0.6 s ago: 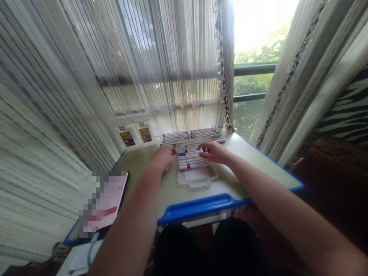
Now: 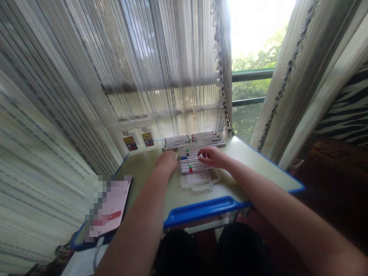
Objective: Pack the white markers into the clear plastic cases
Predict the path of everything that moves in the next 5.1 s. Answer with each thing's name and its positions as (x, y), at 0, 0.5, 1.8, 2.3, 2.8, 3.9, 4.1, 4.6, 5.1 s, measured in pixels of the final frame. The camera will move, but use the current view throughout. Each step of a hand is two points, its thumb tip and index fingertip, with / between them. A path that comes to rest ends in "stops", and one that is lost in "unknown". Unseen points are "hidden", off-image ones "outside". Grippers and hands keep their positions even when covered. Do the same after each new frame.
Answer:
white marker with pale band: hidden (183, 151) (197, 170) stops
white marker with pale band: hidden hidden hidden hidden hidden hidden hidden (167, 176) (171, 169)
left hand: (176, 161)/(175, 159) (183, 149)/(185, 148) (193, 167)/(192, 166) (190, 173)/(189, 170) (186, 176)/(188, 174) (187, 173)/(188, 169) (176, 160)/(174, 158) (173, 167)/(171, 165) (177, 160)/(175, 160)
right hand: (200, 159)/(198, 158) (198, 160)/(197, 158) (208, 165)/(206, 164) (210, 167)/(209, 167) (209, 169)/(209, 168) stops

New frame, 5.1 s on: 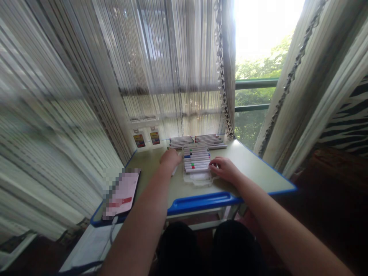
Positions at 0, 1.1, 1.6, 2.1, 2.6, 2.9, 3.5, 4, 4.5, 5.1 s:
white marker with pale band: (175, 166) (200, 154) (202, 159) (201, 165) (201, 171) stops
white marker with purple band: (174, 171) (174, 171) (174, 171) (174, 171) hidden hidden hidden hidden (175, 169) (181, 162)
left hand: (181, 158)/(179, 158) (193, 151)/(194, 148) (196, 160)/(195, 156) (196, 166)/(197, 162) (192, 173)/(193, 172) (192, 173)/(193, 172) (191, 174)/(192, 173) (191, 175)/(193, 174) (184, 157)/(181, 156) (184, 153)/(183, 153)
right hand: (211, 166)/(208, 168) (212, 158)/(211, 157) (213, 160)/(211, 159) (213, 169)/(211, 169) (212, 171)/(210, 170) (213, 171)/(210, 170) (212, 172)/(211, 172) (213, 171)/(211, 171) (214, 168)/(209, 166) (214, 167)/(209, 165)

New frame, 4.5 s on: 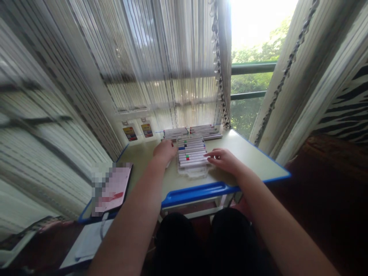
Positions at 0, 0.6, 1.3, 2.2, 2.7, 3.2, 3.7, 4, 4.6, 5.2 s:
white marker with purple band: (169, 162) (174, 155) (186, 144) (192, 149) (192, 146) (204, 136) (197, 165) (196, 168) stops
left hand: (178, 149)/(174, 148) (177, 145)/(177, 145) (186, 140)/(184, 133) (195, 148)/(195, 138) (192, 142)/(189, 138) (189, 136)/(189, 136) (187, 162)/(189, 158) (186, 165)/(187, 166) (183, 166)/(186, 168) (180, 164)/(184, 166)
right hand: (208, 159)/(203, 157) (208, 158)/(204, 156) (203, 160)/(199, 147) (199, 161)/(197, 150) (199, 160)/(199, 154) (217, 144)/(214, 139) (208, 159)/(204, 157) (208, 163)/(205, 162) (209, 164)/(208, 165) (211, 166)/(211, 167)

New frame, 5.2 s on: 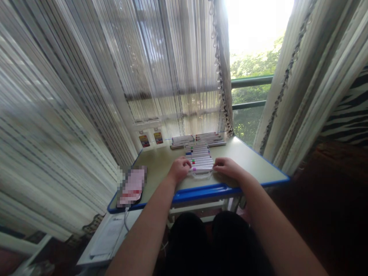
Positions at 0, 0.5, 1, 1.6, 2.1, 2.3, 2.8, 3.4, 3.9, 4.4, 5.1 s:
clear plastic marker case: (200, 161) (200, 161) (200, 161) (200, 161) (200, 161) (200, 161) (198, 161) (199, 159) (199, 158) (202, 169) (201, 173)
left hand: (187, 167)/(191, 169) (189, 169)/(191, 165) (190, 169)/(192, 167) (190, 149)/(188, 150) (182, 141)/(182, 142) (185, 144)/(183, 145) (189, 148)/(186, 141) (189, 148)/(186, 140) (190, 148)/(188, 140) (188, 158)/(185, 158) (188, 150)/(182, 153)
right hand: (215, 169)/(214, 170) (215, 168)/(214, 169) (215, 167)/(215, 169) (214, 164)/(211, 165) (213, 158)/(211, 161) (210, 149)/(210, 153) (205, 146)/(205, 143) (207, 146)/(207, 143) (205, 145)/(206, 142) (204, 152)/(204, 154) (204, 180)/(200, 173)

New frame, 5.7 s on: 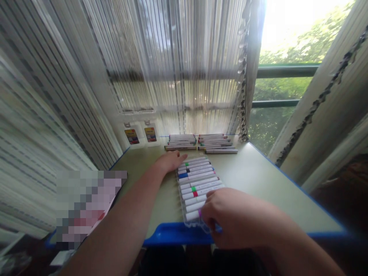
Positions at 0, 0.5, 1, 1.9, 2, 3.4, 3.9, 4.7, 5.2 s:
clear plastic marker case: (201, 188) (196, 180) (195, 171) (194, 165) (194, 165) (196, 167) (197, 160) (202, 151) (201, 151)
left hand: (187, 154)/(181, 158) (186, 153)/(183, 156) (183, 135)/(196, 154) (185, 149)/(193, 149) (185, 149)/(192, 149) (190, 158)/(187, 158) (190, 150)/(187, 144) (192, 152)/(192, 140) (190, 152)/(190, 139)
right hand: (217, 237)/(216, 231) (213, 200)/(214, 200) (206, 159)/(201, 155) (202, 153)/(197, 147) (202, 153)/(197, 147) (202, 159)/(201, 148) (204, 155)/(213, 136) (209, 152)/(215, 141) (209, 151)/(212, 142)

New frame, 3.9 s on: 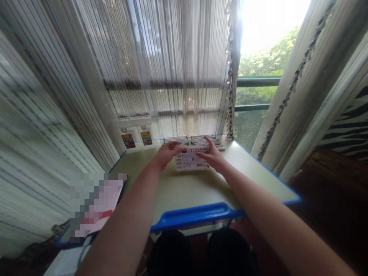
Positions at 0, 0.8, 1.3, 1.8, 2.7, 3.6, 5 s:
clear plastic marker case: (191, 158) (195, 151) (194, 150) (194, 151) (195, 151) (196, 152) (193, 147)
left hand: (185, 150)/(182, 145) (186, 152)/(185, 142) (185, 152)/(184, 141) (184, 152)/(183, 140) (185, 152)/(185, 142) (186, 152)/(185, 141) (190, 151)/(190, 149)
right hand: (197, 154)/(203, 137) (201, 151)/(205, 141) (201, 150)/(203, 142) (201, 149)/(202, 142) (202, 149)/(204, 140) (202, 148)/(205, 139) (201, 152)/(203, 144)

